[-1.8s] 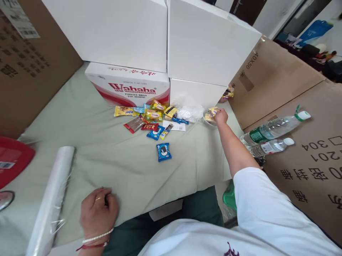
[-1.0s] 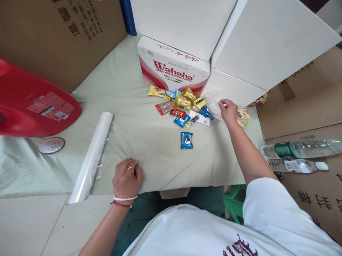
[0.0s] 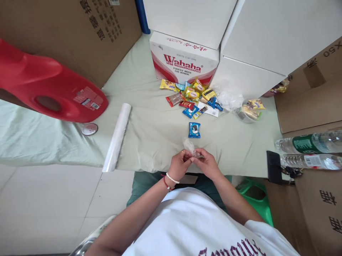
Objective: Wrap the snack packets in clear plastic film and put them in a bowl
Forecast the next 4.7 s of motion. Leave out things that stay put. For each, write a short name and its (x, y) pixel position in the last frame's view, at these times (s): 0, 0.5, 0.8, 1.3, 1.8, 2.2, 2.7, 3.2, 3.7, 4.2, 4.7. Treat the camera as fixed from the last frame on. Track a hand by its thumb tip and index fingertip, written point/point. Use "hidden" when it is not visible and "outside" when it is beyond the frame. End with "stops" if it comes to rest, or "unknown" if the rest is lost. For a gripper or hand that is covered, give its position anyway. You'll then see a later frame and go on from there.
clear plastic film sheet: (190, 147) (183, 148) (186, 153) (188, 151) (188, 152) (186, 150) (183, 155) (179, 161) (178, 159) (181, 157) (177, 151)
left hand: (194, 158)/(190, 158) (181, 146)/(180, 150) (182, 148)/(180, 155) (184, 152)/(181, 152) (187, 152)/(183, 151) (180, 153)/(174, 151) (181, 155)/(179, 155) (164, 147)/(164, 154) (157, 151)/(171, 145) (175, 150)/(173, 149) (155, 137)/(160, 142)
right hand: (195, 155)/(196, 152) (195, 156)/(194, 156) (196, 154)/(196, 155) (189, 154)/(190, 154) (191, 154)/(192, 147) (196, 152)/(197, 153) (186, 157)/(184, 157) (194, 160)/(192, 162) (190, 154)/(189, 149) (193, 154)/(195, 154) (193, 143)/(197, 139)

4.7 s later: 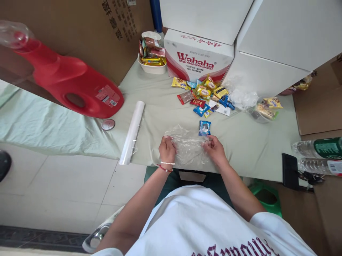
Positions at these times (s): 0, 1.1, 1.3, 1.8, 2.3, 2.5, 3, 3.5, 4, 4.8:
clear plastic film sheet: (188, 148) (200, 149) (199, 151) (196, 153) (193, 150) (196, 146) (193, 141) (191, 143) (191, 146) (191, 146)
yellow snack packet with black stripe: (221, 92) (221, 92) (221, 92) (221, 92) (221, 92) (221, 92) (221, 92) (221, 92) (218, 90) (183, 141)
left hand: (167, 134)/(171, 139) (186, 156)/(180, 136) (186, 159)/(180, 137) unknown
right hand: (204, 141)/(207, 137) (228, 133)/(228, 131) (204, 126)/(203, 121) (184, 135)/(185, 131) (192, 122)/(189, 120) (182, 164)/(178, 160) (182, 155)/(178, 145) (185, 155)/(183, 147) (219, 84)/(226, 88) (192, 147)/(180, 138)

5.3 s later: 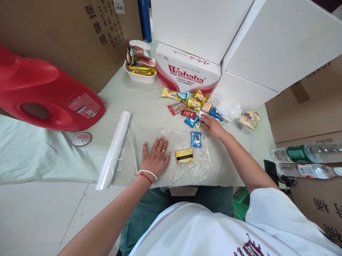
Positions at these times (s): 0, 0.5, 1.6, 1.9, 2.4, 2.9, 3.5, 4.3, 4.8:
clear plastic film sheet: (184, 159) (184, 159) (184, 159) (184, 159) (184, 159) (184, 159) (180, 161) (181, 147) (180, 145)
yellow snack packet with black stripe: (184, 156) (184, 156) (184, 156) (184, 156) (181, 157) (195, 142) hidden hidden hidden
red snack packet: (189, 114) (189, 114) (195, 111) (183, 157) (184, 155) (198, 137) (182, 151) stops
right hand: (203, 125)/(198, 120) (201, 123)/(199, 125) (195, 113)/(192, 109) (188, 160)/(183, 155) (187, 161)/(182, 152) (196, 148)/(195, 133) (194, 175)/(196, 158) (200, 141)/(200, 136) (184, 136)/(182, 132)

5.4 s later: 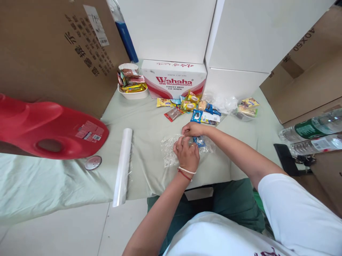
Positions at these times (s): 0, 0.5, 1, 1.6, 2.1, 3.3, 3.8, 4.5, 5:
clear plastic film sheet: (187, 147) (194, 150) (184, 155) (189, 151) (183, 154) (197, 152) (186, 152) (179, 152) (181, 155)
left hand: (196, 146)/(197, 148) (186, 145)/(173, 134) (174, 151)/(167, 146) (186, 156)/(189, 149) (179, 156)/(183, 153) (191, 149)/(180, 135) (178, 153)/(178, 148) (171, 156)/(173, 150) (178, 146)/(177, 147)
right hand: (186, 135)/(184, 137) (186, 137)/(182, 139) (191, 154)/(181, 154) (192, 139)/(188, 141) (188, 156)/(178, 152) (196, 144)/(189, 139) (189, 148)/(187, 141) (188, 155)/(178, 151) (188, 159)/(181, 159)

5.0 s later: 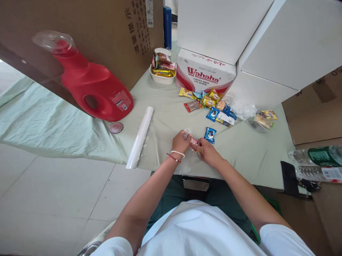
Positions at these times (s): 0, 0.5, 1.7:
clear plastic film sheet: (192, 143) (188, 149) (190, 141)
red snack packet: (192, 142) (188, 148) hidden
left hand: (190, 135)/(188, 135) (180, 146)/(183, 145) (172, 171)/(178, 169)
right hand: (196, 149)/(189, 148) (194, 154)/(186, 149) (172, 151)/(178, 144)

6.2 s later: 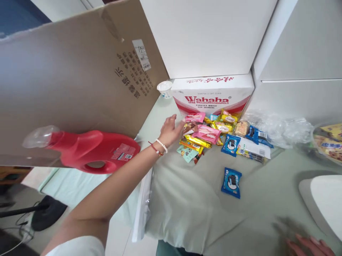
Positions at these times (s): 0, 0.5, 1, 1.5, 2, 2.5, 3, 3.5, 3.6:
white paper cup: (165, 89) (161, 98) (156, 111) outside outside outside outside hidden hidden
crumpled wad of plastic film: (165, 86) (158, 97) (150, 111) (220, 229) (216, 227) (279, 132) stops

